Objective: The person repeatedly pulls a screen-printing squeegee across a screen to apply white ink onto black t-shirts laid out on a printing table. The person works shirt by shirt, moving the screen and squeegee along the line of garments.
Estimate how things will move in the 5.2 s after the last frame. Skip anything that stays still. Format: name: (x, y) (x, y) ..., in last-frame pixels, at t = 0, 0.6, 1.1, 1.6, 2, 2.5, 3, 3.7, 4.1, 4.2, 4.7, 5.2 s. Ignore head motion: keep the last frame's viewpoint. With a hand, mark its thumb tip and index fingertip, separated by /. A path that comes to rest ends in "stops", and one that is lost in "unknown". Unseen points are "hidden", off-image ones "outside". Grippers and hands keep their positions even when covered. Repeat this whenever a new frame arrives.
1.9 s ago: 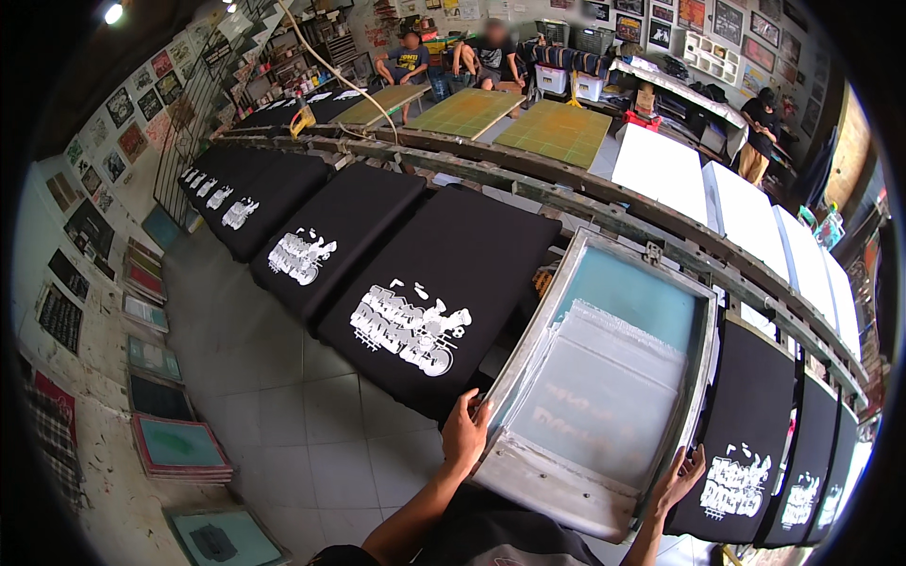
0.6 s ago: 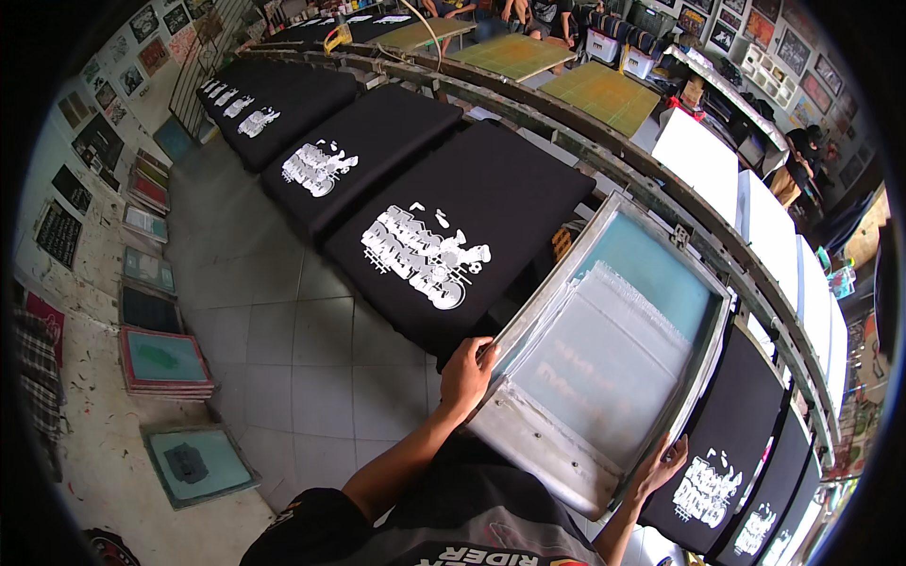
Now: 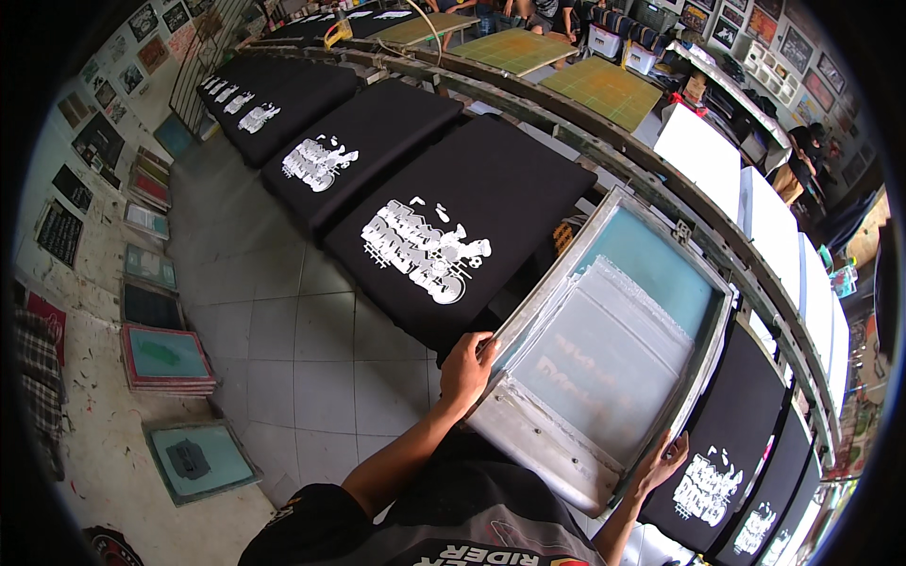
wide metal-handled squeegee: (544, 447) (544, 447) (544, 447) (545, 445) (554, 434) (556, 439) (568, 430) (618, 359) (548, 448) (551, 445) (561, 429) (641, 333)
left hand: (497, 342)/(489, 335) (498, 342)/(489, 336) (492, 340)/(485, 331) (528, 399)/(526, 375) (503, 421)/(531, 397) (501, 400)/(523, 399) (509, 388)/(534, 386) (567, 318)/(586, 315) (496, 416)/(519, 408) (498, 412)/(521, 404) (517, 392)/(532, 389) (596, 312)/(596, 291)
right hand: (669, 433)/(685, 433) (668, 434)/(684, 434) (587, 483)/(625, 457) (564, 499)/(578, 474) (595, 478)/(606, 458) (591, 488)/(611, 471) (618, 469)/(623, 462) (660, 399)/(663, 395) (593, 491)/(600, 478) (595, 490)/(604, 474) (605, 474)/(611, 459) (670, 376)/(681, 368)

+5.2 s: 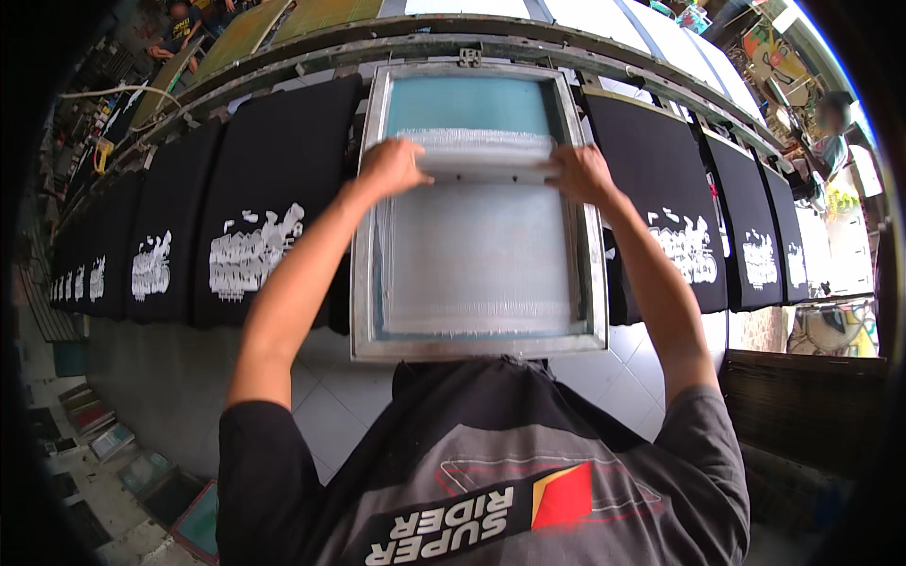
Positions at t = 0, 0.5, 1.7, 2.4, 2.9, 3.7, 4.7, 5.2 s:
aluminium screen-printing frame with teal mesh: (477, 209) (477, 209) (477, 209) (477, 209) (474, 207) (642, 258) (651, 223) (656, 215)
wide metal-handled squeegee: (486, 168) (486, 352) (485, 223) (480, 339) (484, 337) (630, 386) (668, 335) (672, 323)
left hand: (426, 184)/(412, 167) (404, 364)/(424, 343) (409, 237)/(413, 220) (366, 329)/(358, 326) (337, 297)/(337, 338) (558, 332)/(541, 339) (588, 308)/(576, 316) (597, 291)/(582, 300)
right hand: (548, 184)/(553, 170) (564, 357)/(556, 337) (565, 236)/(566, 225) (581, 334)/(598, 305) (615, 273)/(604, 285) (727, 354)/(712, 356) (735, 281)/(722, 293) (732, 272)/(722, 279)

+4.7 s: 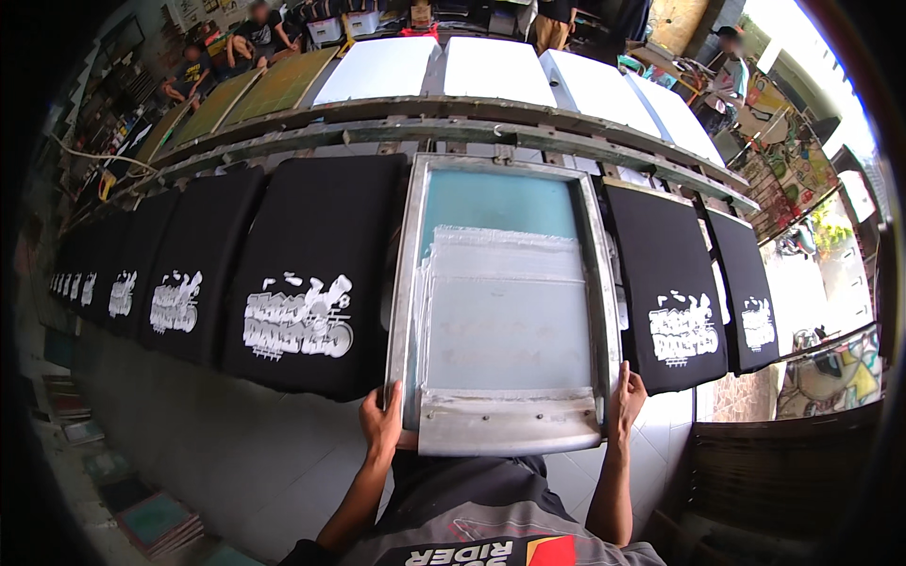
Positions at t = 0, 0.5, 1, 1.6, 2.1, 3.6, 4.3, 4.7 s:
wide metal-handled squeegee: (508, 424) (515, 412) (512, 407) (518, 403) (520, 384) (523, 345) (518, 414) (526, 298)
left hand: (397, 384)/(395, 391) (403, 368)/(399, 376) (400, 363)/(393, 365) (477, 415)/(455, 395) (460, 397)/(467, 370) (445, 347)/(461, 336) (457, 415)/(468, 400) (454, 297)/(469, 285)
right hand: (627, 362)/(617, 376) (627, 351)/(620, 359) (608, 358)/(625, 347) (572, 423)/(563, 395) (584, 384)/(583, 368) (586, 344)/(584, 339) (585, 418)/(583, 401) (581, 307)/(581, 295)

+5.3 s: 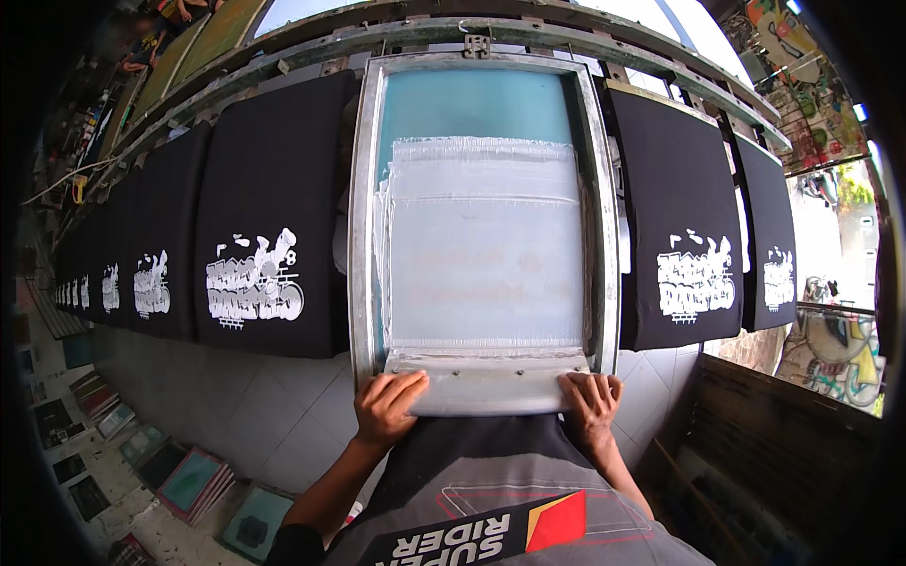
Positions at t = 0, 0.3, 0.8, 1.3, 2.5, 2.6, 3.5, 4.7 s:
aluminium screen-printing frame with teal mesh: (484, 226) (484, 226) (484, 226) (484, 226) (508, 234) (536, 240) (676, 271) (671, 233)
wide metal-handled squeegee: (488, 385) (489, 335) (498, 192) (490, 371) (514, 398) (544, 411) (685, 401) (696, 349)
left hand: (417, 397)/(425, 379) (409, 346)/(426, 332) (428, 213)/(400, 194) (436, 393)/(437, 373) (378, 335)/(381, 345) (412, 347)/(410, 354) (609, 359)/(596, 372) (610, 312)/(596, 320)
right hand: (567, 399)/(564, 376) (568, 349)/(567, 329) (571, 211)/(580, 194) (567, 385)/(551, 362) (649, 317)/(640, 313) (673, 331)/(654, 332) (754, 341)/(740, 345) (745, 295)/(738, 301)

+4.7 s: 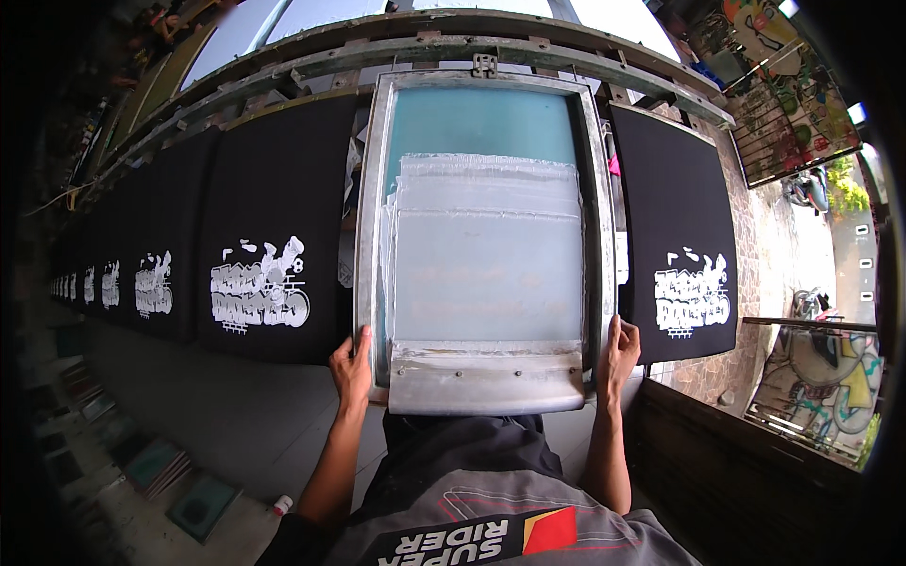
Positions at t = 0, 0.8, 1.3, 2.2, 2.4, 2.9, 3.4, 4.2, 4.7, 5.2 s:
left hand: (364, 326)/(368, 335) (367, 272)/(357, 273) (369, 229)/(360, 252) (375, 219)/(362, 242) stops
right hand: (616, 315)/(614, 323) (609, 254)/(628, 236) (589, 228)/(609, 210) stops

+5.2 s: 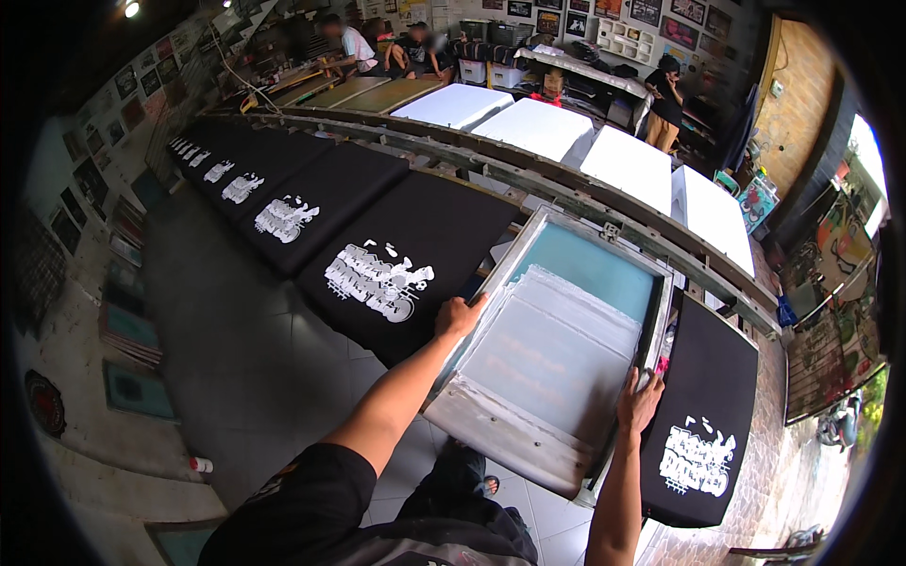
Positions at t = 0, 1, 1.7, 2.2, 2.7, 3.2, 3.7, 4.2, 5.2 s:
wide metal-handled squeegee: (505, 434) (505, 434) (503, 432) (500, 418) (520, 427) (526, 420) (578, 318) (529, 401) (532, 403)
left hand: (488, 295)/(464, 309) (487, 296)/(467, 312) (475, 293)/(471, 306) (497, 358)/(497, 353) (478, 429)/(482, 401) (462, 391)/(481, 382) (524, 301)/(535, 290) (468, 377)/(485, 372) (476, 378)/(488, 375)
right hand: (636, 369)/(652, 370) (638, 371)/(650, 373) (524, 489)/(549, 453) (553, 470)/(564, 446) (581, 467)/(585, 456) (580, 458)/(584, 452) (626, 353)/(628, 347) (591, 438)/(589, 434) (583, 447)/(587, 431)

